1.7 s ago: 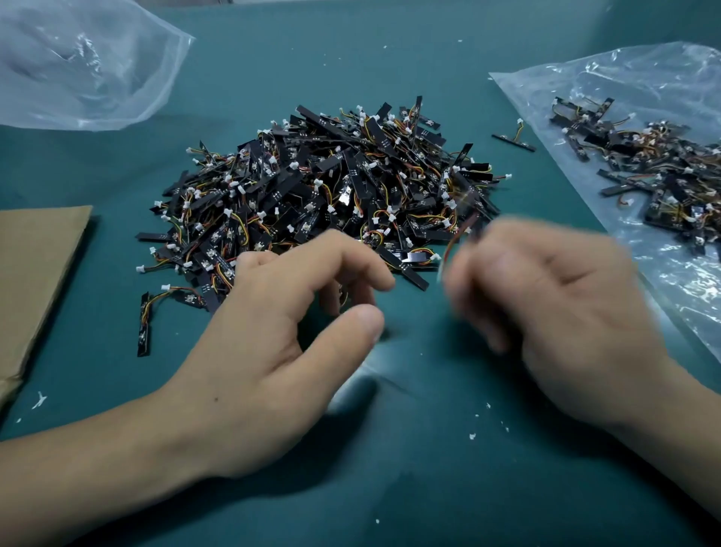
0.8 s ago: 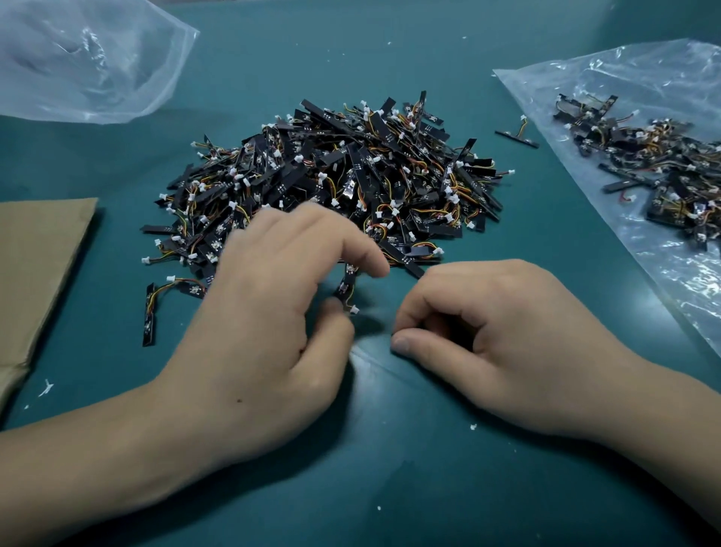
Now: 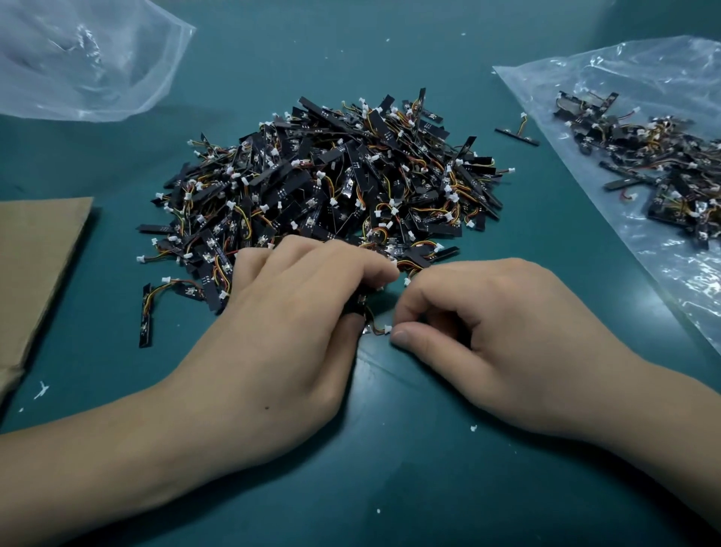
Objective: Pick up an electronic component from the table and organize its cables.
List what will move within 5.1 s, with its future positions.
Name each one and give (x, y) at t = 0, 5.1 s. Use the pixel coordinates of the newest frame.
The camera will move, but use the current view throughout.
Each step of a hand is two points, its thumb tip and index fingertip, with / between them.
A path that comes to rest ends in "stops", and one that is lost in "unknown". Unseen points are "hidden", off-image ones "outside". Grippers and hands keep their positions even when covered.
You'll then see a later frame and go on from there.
black strip component with orange wires: (363, 309) (413, 325)
left hand: (353, 322)/(395, 270) (392, 330)/(389, 316)
right hand: (394, 333)/(404, 334) (424, 315)/(434, 347)

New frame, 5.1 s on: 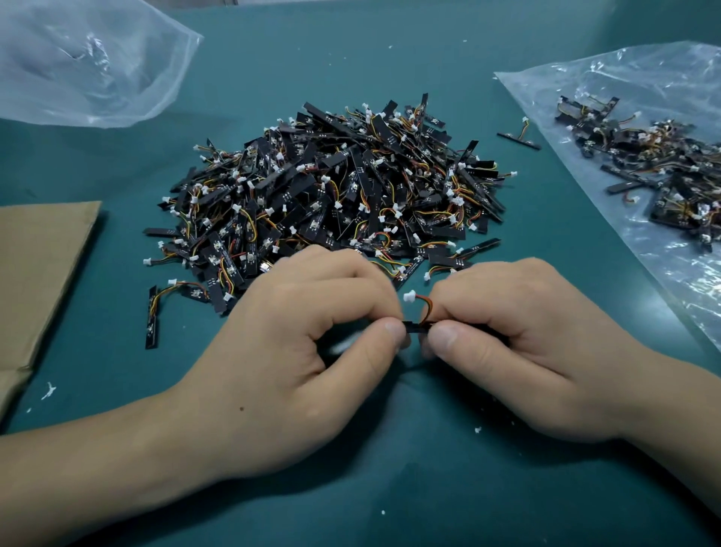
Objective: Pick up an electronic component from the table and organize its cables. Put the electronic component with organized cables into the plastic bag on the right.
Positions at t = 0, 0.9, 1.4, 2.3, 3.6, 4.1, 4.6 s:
black strip component with orange wires: (417, 327) (418, 340) (416, 337) (419, 334) (424, 348) (423, 333) hidden
left hand: (396, 332)/(393, 318) (414, 344)/(418, 337) (407, 336)/(407, 335) (410, 332)/(411, 329) (419, 338)/(418, 333) (427, 336)/(437, 304) (410, 367)/(421, 293)
right hand: (428, 316)/(438, 349) (434, 325)/(457, 358) (431, 324)/(464, 356) (437, 322)/(457, 355) (439, 352)/(429, 382) (435, 324)/(489, 361) (461, 252)/(450, 231)

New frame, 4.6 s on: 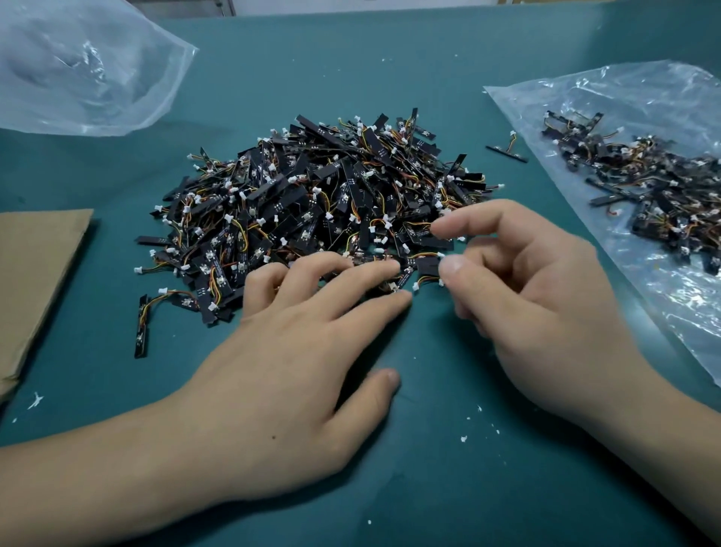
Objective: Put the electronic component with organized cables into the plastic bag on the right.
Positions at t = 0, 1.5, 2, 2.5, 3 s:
black strip component with orange wires: (428, 265) (411, 259) (403, 300) (422, 310) (452, 252)
black strip component with orange wires: hidden hidden (378, 290) (325, 248) hidden
left hand: (398, 375)/(409, 303) (368, 302)/(365, 230) (397, 330)/(401, 263) (359, 271)/(398, 285) (411, 340)/(427, 306)
right hand: (448, 263)/(437, 243) (434, 257)/(409, 248) (430, 285)/(402, 270) (435, 291)/(441, 327) (475, 245)/(461, 283)

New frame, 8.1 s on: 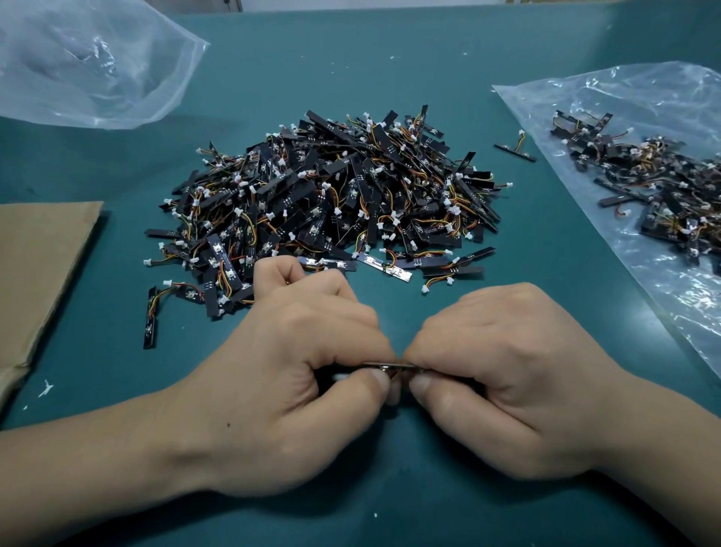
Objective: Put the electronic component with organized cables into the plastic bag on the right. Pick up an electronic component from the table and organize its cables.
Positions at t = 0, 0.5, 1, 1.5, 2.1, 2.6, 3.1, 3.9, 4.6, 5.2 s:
black strip component with orange wires: hidden (393, 367) (393, 354) (392, 357) (517, 236) (639, 118) stops
black strip component with orange wires: hidden hidden hidden hidden hidden hidden (402, 293) (399, 298) (408, 339) (412, 349)

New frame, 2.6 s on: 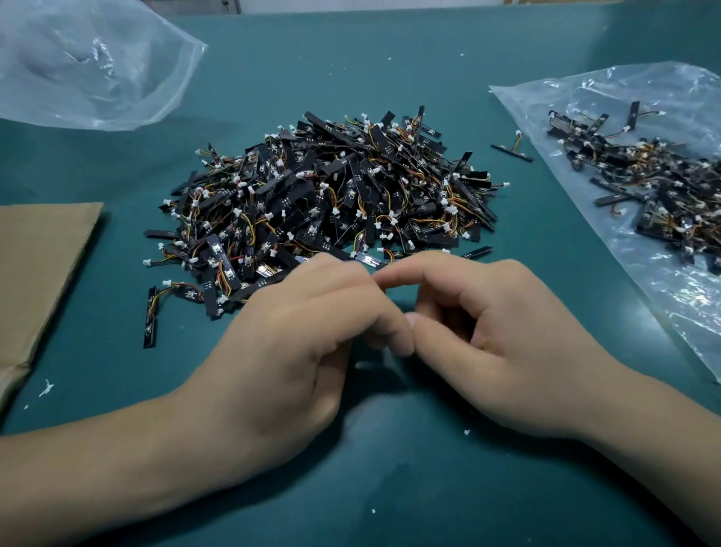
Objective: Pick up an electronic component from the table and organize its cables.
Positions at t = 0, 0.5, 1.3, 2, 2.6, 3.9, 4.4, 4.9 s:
black strip component with orange wires: hidden (400, 292) (396, 297) (405, 337) (410, 347) (402, 365) (403, 359) (401, 354)
left hand: (397, 322)/(367, 344) (369, 361)/(347, 391) (396, 302)/(397, 287) (396, 345)/(406, 353) (406, 343)/(403, 357) (410, 366)/(378, 395) (397, 358)/(378, 389) (400, 352)/(389, 390)
right hand: (405, 315)/(371, 287) (395, 293)/(399, 313) (414, 287)/(407, 323) (413, 329)/(442, 357) (416, 335)/(462, 370) (419, 364)/(461, 377) (420, 360)/(463, 374) (414, 350)/(440, 383)

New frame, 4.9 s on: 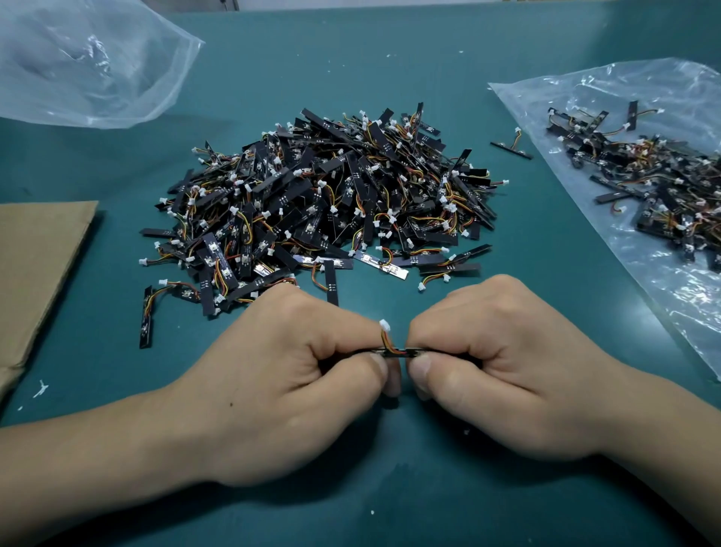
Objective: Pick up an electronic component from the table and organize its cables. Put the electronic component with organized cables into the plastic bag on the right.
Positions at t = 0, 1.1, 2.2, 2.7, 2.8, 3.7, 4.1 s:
right hand: (413, 350)/(439, 382) (422, 353)/(455, 374) (411, 355)/(448, 378) (417, 357)/(445, 379) (417, 343)/(433, 382) (438, 270)/(418, 260) (416, 323)/(359, 264)

